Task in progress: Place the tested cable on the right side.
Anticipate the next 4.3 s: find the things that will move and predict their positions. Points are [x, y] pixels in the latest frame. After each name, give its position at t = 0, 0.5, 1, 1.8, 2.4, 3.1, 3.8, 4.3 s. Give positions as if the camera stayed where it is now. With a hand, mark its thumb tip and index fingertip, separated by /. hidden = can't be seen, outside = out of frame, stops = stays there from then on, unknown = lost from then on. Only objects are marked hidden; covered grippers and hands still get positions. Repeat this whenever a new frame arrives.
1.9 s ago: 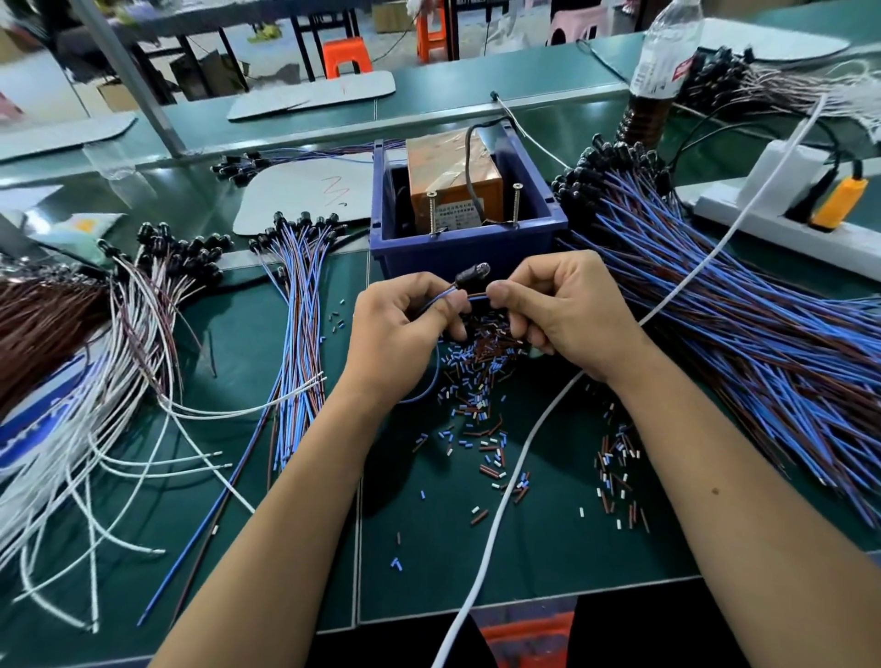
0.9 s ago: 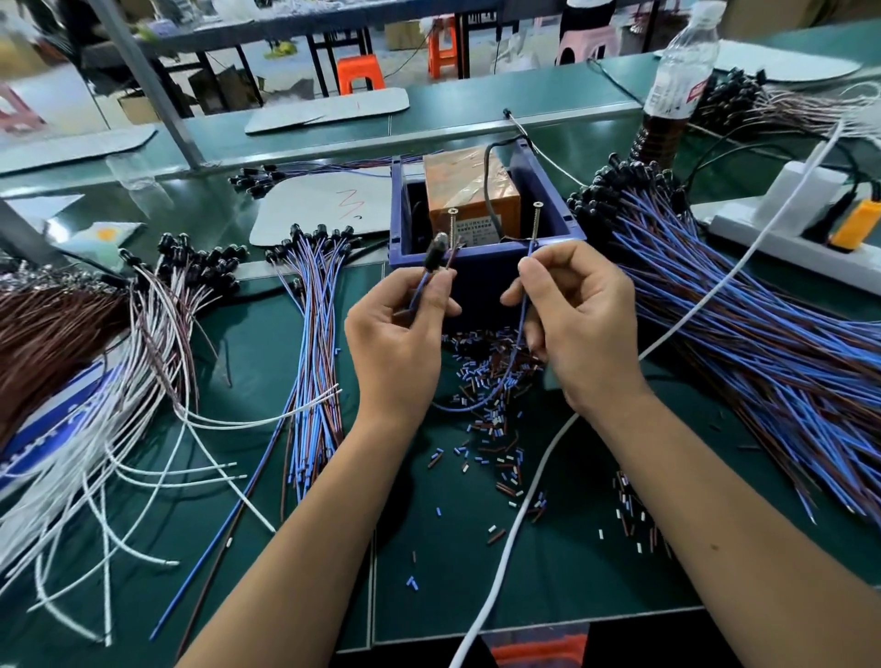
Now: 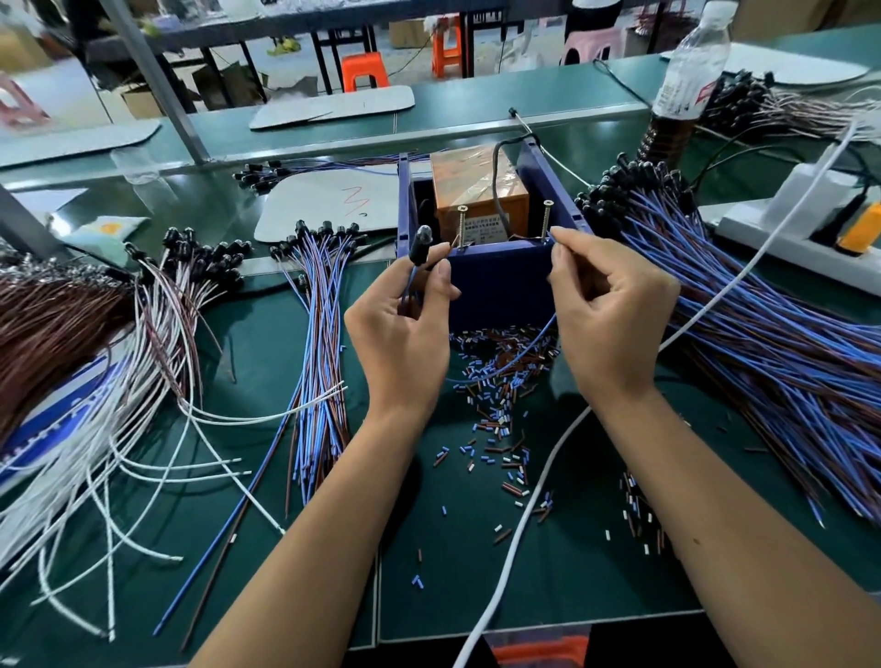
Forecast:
blue and brown cable with small bulb: [410, 285] [410, 286] [408, 284] [540, 253] [874, 300] hidden hidden hidden
left hand: [440, 261]/[454, 250] [439, 263]/[453, 255] [437, 264]/[442, 249] [574, 233]/[603, 234] [868, 249]/outside [674, 192]/[634, 211] [584, 221]/[508, 272] [276, 300]/[282, 319]
right hand: [573, 237]/[563, 226] [571, 241]/[562, 228] [575, 238]/[564, 229] [700, 250]/[704, 219] outside [797, 308]/[802, 312] [584, 257]/[582, 271] [318, 310]/[330, 325]

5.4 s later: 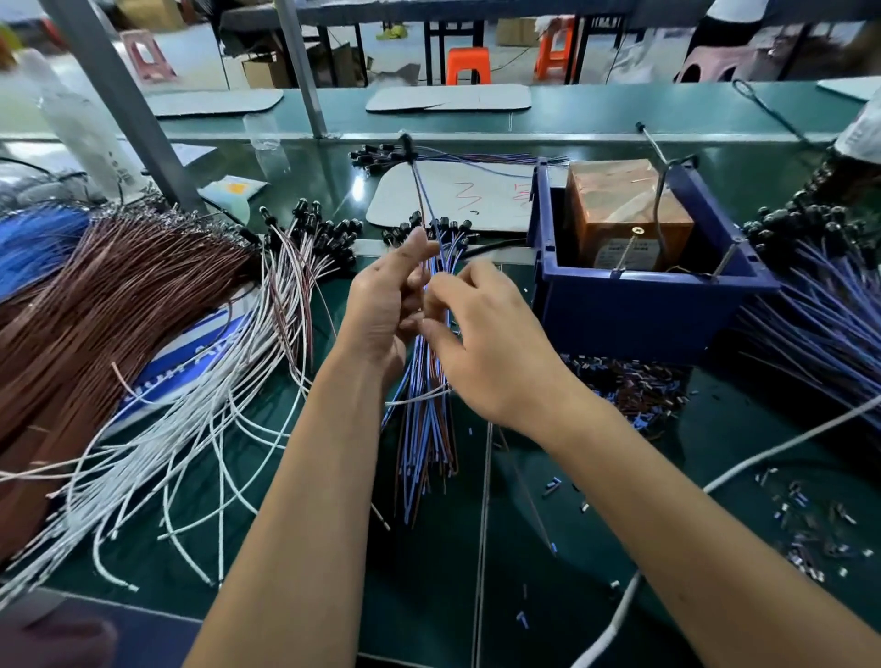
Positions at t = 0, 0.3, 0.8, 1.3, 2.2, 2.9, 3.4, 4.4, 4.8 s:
blue and brown cable with small bulb: [425, 269] [425, 278] [396, 297] [417, 267] [581, 333] [543, 297] [595, 313] [551, 300] [550, 297]
left hand: [424, 234]/[440, 254] [425, 240]/[425, 253] [338, 232]/[339, 225] [323, 228]/[321, 230] [618, 352]/[619, 356] [572, 308]/[580, 322] [641, 320]/[643, 332] [585, 293]/[599, 267] [586, 295]/[609, 271]
right hand: [422, 321]/[435, 322] [434, 341]/[440, 333] [395, 329]/[406, 321] [469, 267]/[471, 292] [642, 334]/[642, 343] [698, 312]/[693, 325] [667, 303]/[659, 316] [775, 301]/[751, 277] [774, 300]/[749, 278]

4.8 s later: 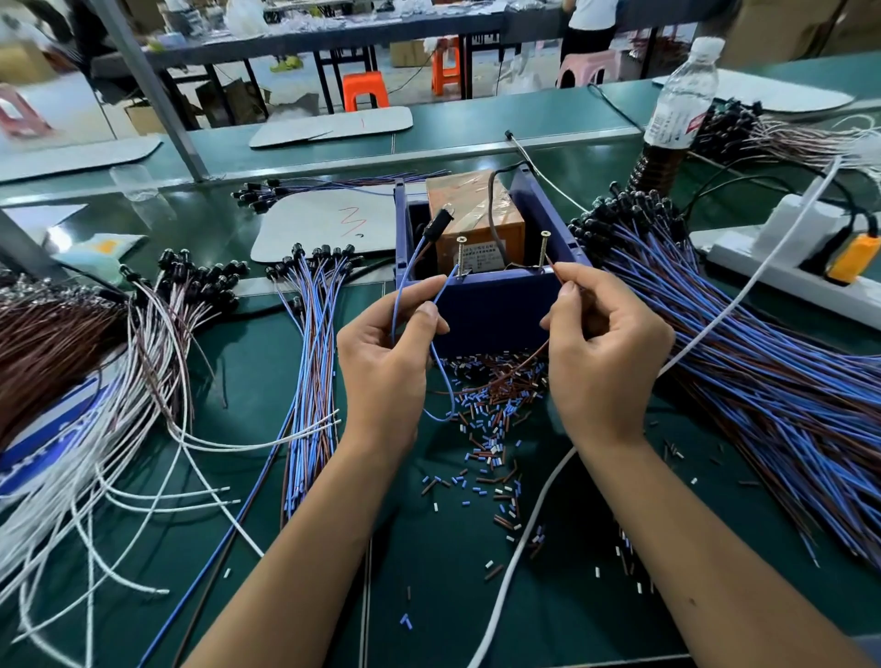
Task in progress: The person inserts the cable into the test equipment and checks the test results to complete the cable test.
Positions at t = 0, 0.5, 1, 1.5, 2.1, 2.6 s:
blue and brown cable with small bulb: [396, 311] [396, 312] [398, 311] [397, 309] outside [724, 244]
left hand: [427, 304]/[441, 280] [426, 305]/[440, 280] [426, 306]/[443, 279] [421, 305]/[438, 282] [861, 330]/outside [731, 236]/[746, 198]
right hand: [579, 282]/[560, 266] [579, 283]/[562, 266] [578, 282]/[559, 268] [579, 285]/[558, 268] outside [779, 316]/[771, 274]

